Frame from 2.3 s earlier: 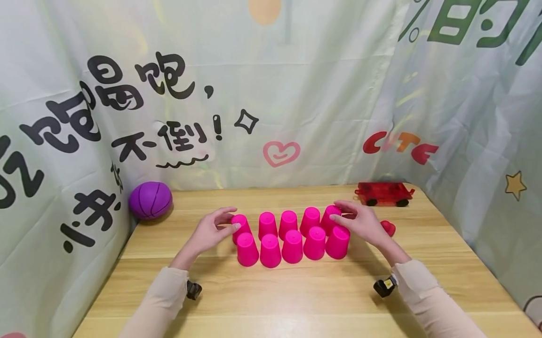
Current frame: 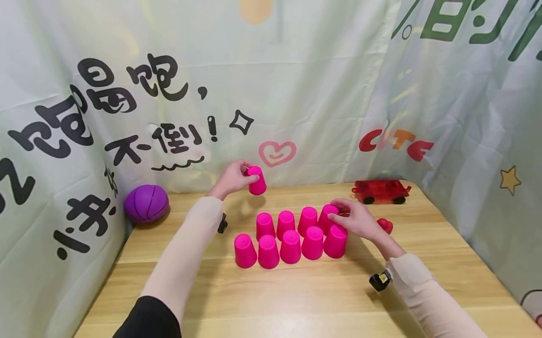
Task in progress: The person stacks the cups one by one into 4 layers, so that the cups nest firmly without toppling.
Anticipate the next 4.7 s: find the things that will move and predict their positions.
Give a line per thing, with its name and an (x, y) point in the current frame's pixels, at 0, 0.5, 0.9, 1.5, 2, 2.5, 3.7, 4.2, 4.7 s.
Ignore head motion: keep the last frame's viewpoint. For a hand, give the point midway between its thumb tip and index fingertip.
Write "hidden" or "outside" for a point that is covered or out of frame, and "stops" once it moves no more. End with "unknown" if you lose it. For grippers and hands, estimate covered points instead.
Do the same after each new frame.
pink plastic cup: (256, 180) (264, 184) (270, 191) stops
pink plastic cup: (328, 217) (328, 216) (328, 216) (328, 216) (327, 217) (328, 211) (297, 186) (293, 187) (290, 192)
left hand: (259, 173) (269, 177) (276, 184) (276, 185) (270, 179) (250, 193) (243, 239) (247, 244) (249, 246)
right hand: (335, 210) (335, 210) (335, 210) (336, 210) (335, 210) (334, 206) (302, 179) (297, 182) (294, 185)

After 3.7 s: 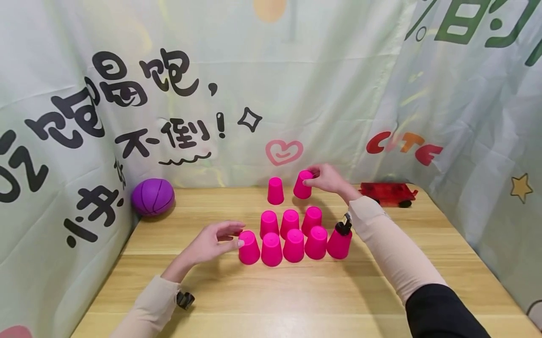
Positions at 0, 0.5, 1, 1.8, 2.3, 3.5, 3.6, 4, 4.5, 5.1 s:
pink plastic cup: (303, 185) (299, 187) (295, 191) stops
pink plastic cup: (248, 248) (248, 248) (249, 247) (248, 248) (249, 248) (241, 230) (242, 223) (246, 206) (251, 195) (254, 193)
left hand: (248, 236) (252, 241) (253, 243) (253, 244) (253, 244) (248, 227) (247, 220) (253, 201) (256, 189) (259, 187)
right hand: (308, 178) (303, 181) (300, 185) (298, 185) (297, 185) (330, 191) (333, 196) (344, 216) (346, 231) (346, 241)

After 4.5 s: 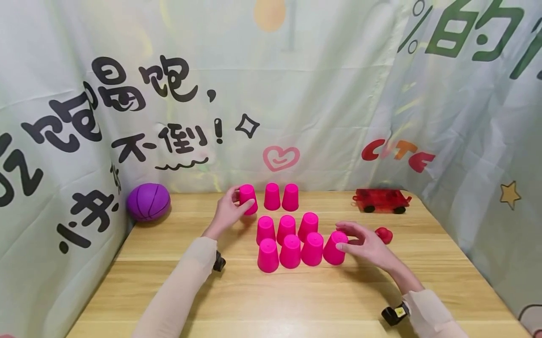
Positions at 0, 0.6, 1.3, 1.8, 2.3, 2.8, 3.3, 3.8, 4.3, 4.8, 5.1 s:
pink plastic cup: (335, 248) (336, 248) (336, 247) (335, 247) (336, 245) (338, 222) (328, 204) (316, 198) (309, 199) stops
left hand: (253, 195) (256, 192) (258, 193) (259, 194) (259, 194) (249, 197) (251, 213) (257, 226) (264, 228) (267, 228) (269, 229)
right hand: (343, 236) (342, 246) (343, 248) (342, 247) (343, 245) (344, 221) (332, 204) (321, 198) (314, 198) stops

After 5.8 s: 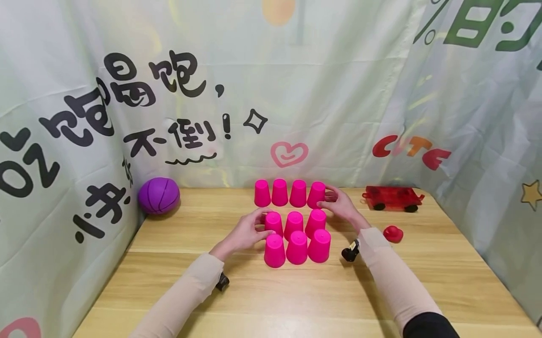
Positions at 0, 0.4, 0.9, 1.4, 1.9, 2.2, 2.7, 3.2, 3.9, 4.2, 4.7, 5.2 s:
pink plastic cup: (273, 223) (262, 210) (263, 190) (267, 177) (268, 173) stops
pink plastic cup: (319, 246) (319, 246) (319, 246) (319, 246) (319, 246) (319, 246) (319, 246) (319, 246) (319, 246) (322, 243) (326, 218) (324, 188)
left hand: (278, 223) (269, 207) (268, 187) (272, 173) (272, 168) (273, 168) (275, 168) (275, 168) (273, 167) (267, 167) (262, 178) (268, 197)
right hand: (326, 194) (334, 198) (340, 210) (338, 226) (329, 243) (326, 246) (325, 247) (324, 246) (325, 247) (327, 243) (330, 219) (328, 188)

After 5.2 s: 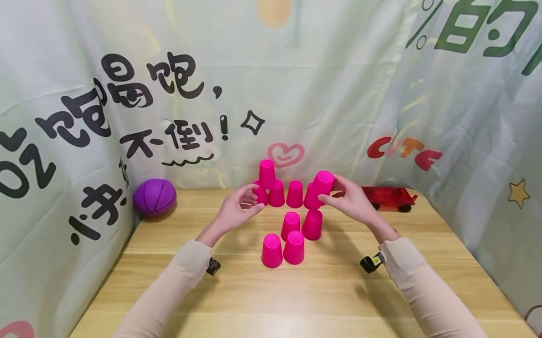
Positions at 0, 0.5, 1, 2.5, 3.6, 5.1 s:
pink plastic cup: (321, 188) (314, 179) (311, 175) stops
pink plastic cup: (272, 251) (272, 251) (272, 251) (272, 250) (271, 247) (279, 181)
left hand: (266, 197) (272, 219) (276, 233) (279, 244) (278, 243) (287, 175)
right hand: (325, 189) (318, 179) (316, 175) (313, 175) (319, 170) (317, 211)

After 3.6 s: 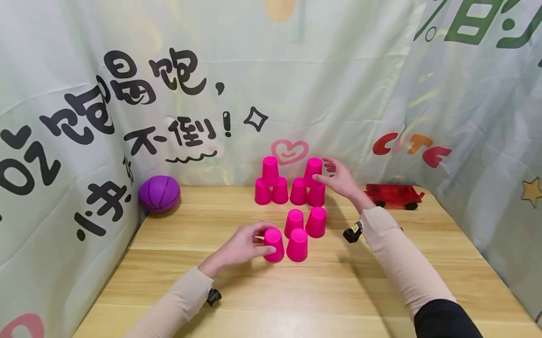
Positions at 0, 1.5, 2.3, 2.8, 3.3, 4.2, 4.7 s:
pink plastic cup: (274, 245) (282, 178) (292, 172) stops
left hand: (281, 241) (290, 172) (300, 163) (302, 162) (301, 162) (301, 157) (300, 164)
right hand: (323, 167) (321, 209) (320, 214) (319, 217) (320, 218) (320, 222) (322, 214)

